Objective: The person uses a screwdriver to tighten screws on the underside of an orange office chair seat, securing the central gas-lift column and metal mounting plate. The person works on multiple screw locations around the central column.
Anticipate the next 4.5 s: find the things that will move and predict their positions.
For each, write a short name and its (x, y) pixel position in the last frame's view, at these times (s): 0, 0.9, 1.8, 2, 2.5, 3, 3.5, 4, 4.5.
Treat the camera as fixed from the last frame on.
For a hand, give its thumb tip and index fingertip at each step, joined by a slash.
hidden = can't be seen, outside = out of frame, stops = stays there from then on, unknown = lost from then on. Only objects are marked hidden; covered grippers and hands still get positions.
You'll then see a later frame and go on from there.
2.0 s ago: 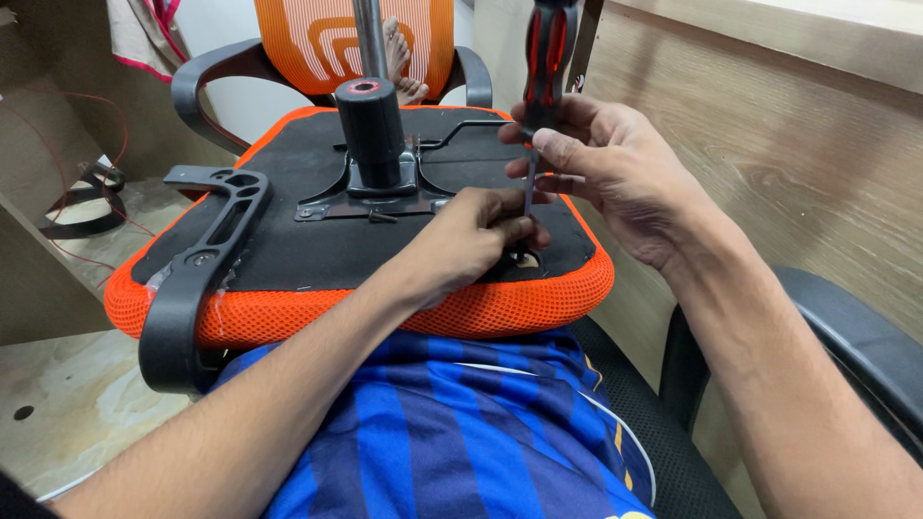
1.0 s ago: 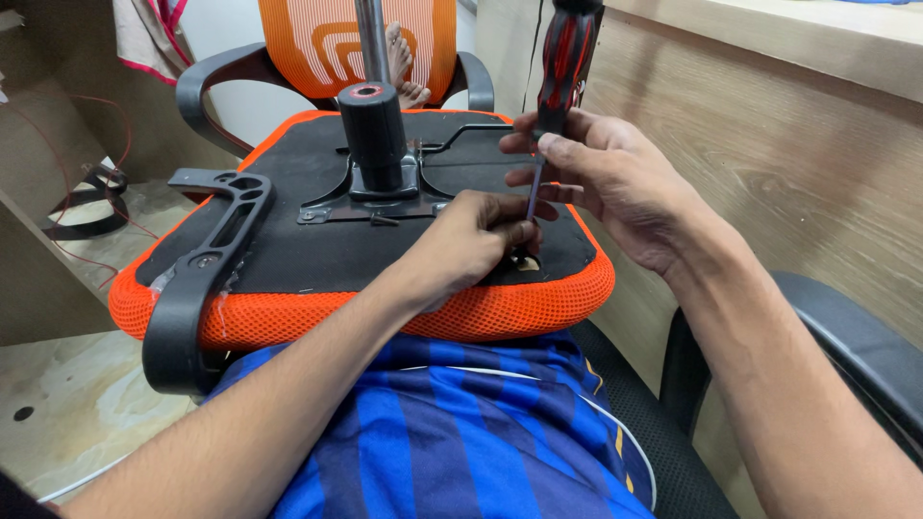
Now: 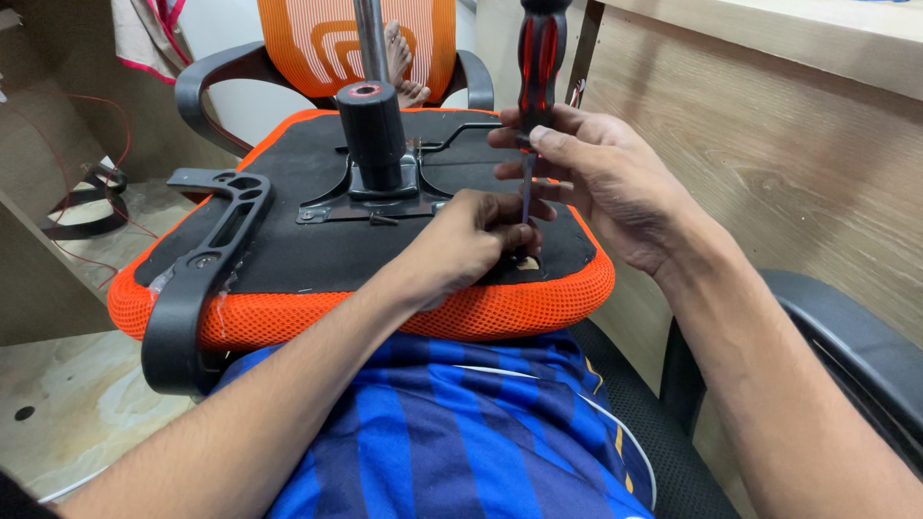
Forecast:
red and black screwdriver: (535, 115) (535, 122) (543, 124) (538, 123) (532, 123) (531, 126) (569, 138) (524, 131) (529, 129)
left hand: (538, 232)/(553, 224) (537, 228)/(545, 231) (535, 238)/(542, 226) (534, 234)/(545, 234) (536, 236)/(543, 235) (534, 235)/(542, 235) (536, 242)/(545, 240) (533, 237)/(534, 240) (531, 243)/(528, 243)
right hand: (531, 137)/(512, 121) (514, 155)/(510, 129) (524, 147)/(539, 124) (512, 149)/(507, 130) (515, 156)/(509, 130) (511, 158)/(503, 128) (505, 159)/(517, 140) (493, 160)/(511, 139) (511, 166)/(534, 138)

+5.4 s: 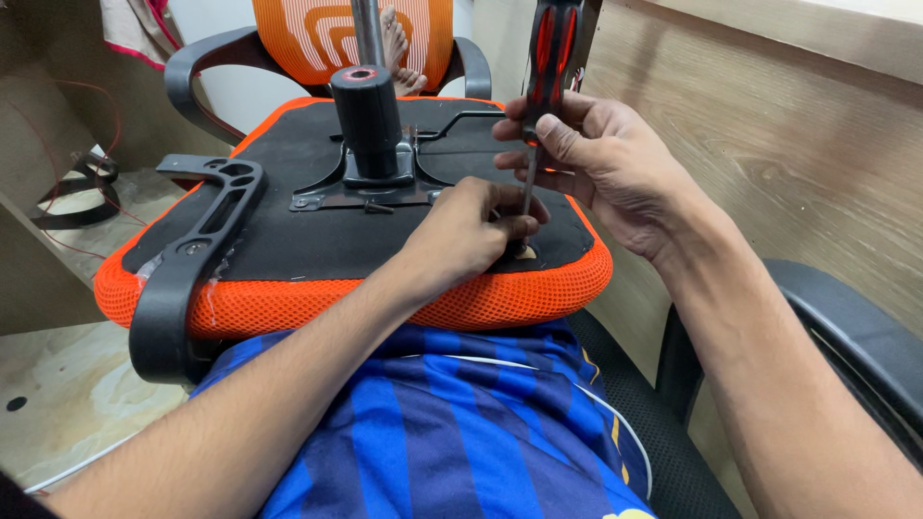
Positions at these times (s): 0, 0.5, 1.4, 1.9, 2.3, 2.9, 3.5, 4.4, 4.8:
red and black screwdriver: (541, 107) (522, 106) (530, 103) (538, 104) (527, 102) (534, 107) (536, 106) (541, 106) (533, 110)
right hand: (532, 121)/(509, 106) (526, 123)/(505, 106) (518, 114)/(502, 108) (540, 119)/(503, 107) (515, 115)/(501, 121) (528, 126)/(510, 126) (536, 124)/(509, 121) (547, 68)/(524, 83) (533, 65)/(509, 71)

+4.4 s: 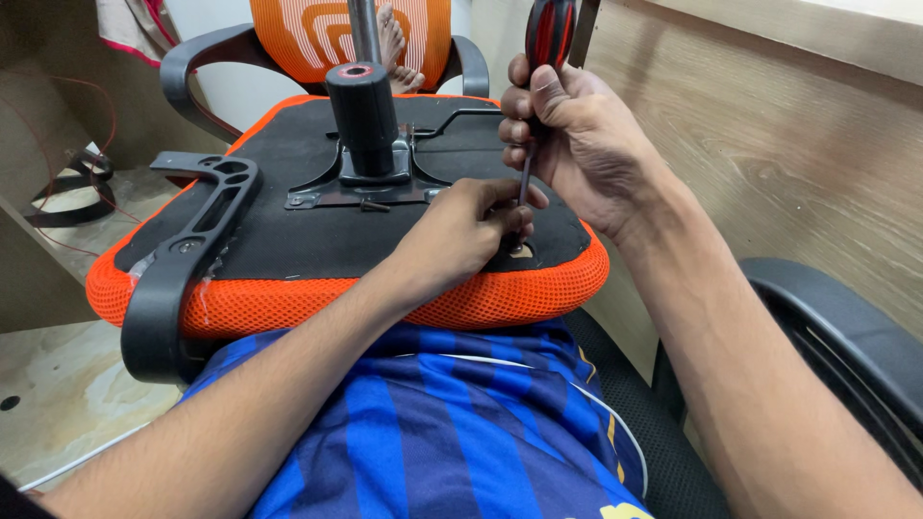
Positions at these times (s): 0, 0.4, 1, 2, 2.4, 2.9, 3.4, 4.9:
red and black screwdriver: (538, 101) (530, 105) (542, 99) (527, 96) (537, 97) (522, 101) (531, 98) (522, 114)
right hand: (544, 62)/(521, 78) (530, 59)/(505, 65) (513, 55)/(517, 70) (517, 16)/(511, 79) (507, 36)/(522, 85) (497, 15)/(523, 71) (485, 27)/(507, 68) (486, 21)/(509, 63)

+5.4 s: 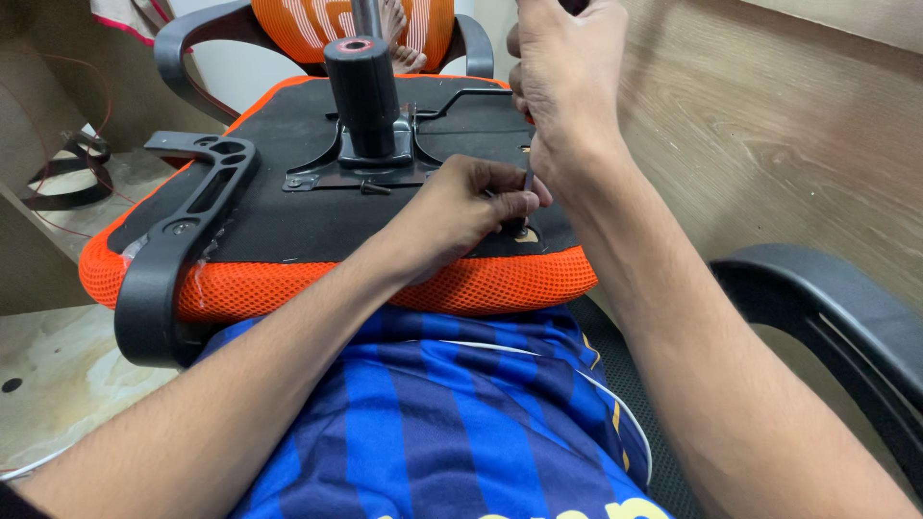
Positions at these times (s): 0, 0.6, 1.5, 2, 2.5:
red and black screwdriver: (545, 89) (548, 85) (521, 88) (437, 140) (424, 173)
left hand: (536, 201)/(545, 207) (534, 199)/(545, 208) (537, 198)/(538, 206) (528, 236)/(552, 230) (306, 153)/(314, 162)
right hand: outside/(535, 22) outside/(557, 29) (493, 30)/(507, 53) (397, 161)/(405, 157) (397, 191)/(392, 168)

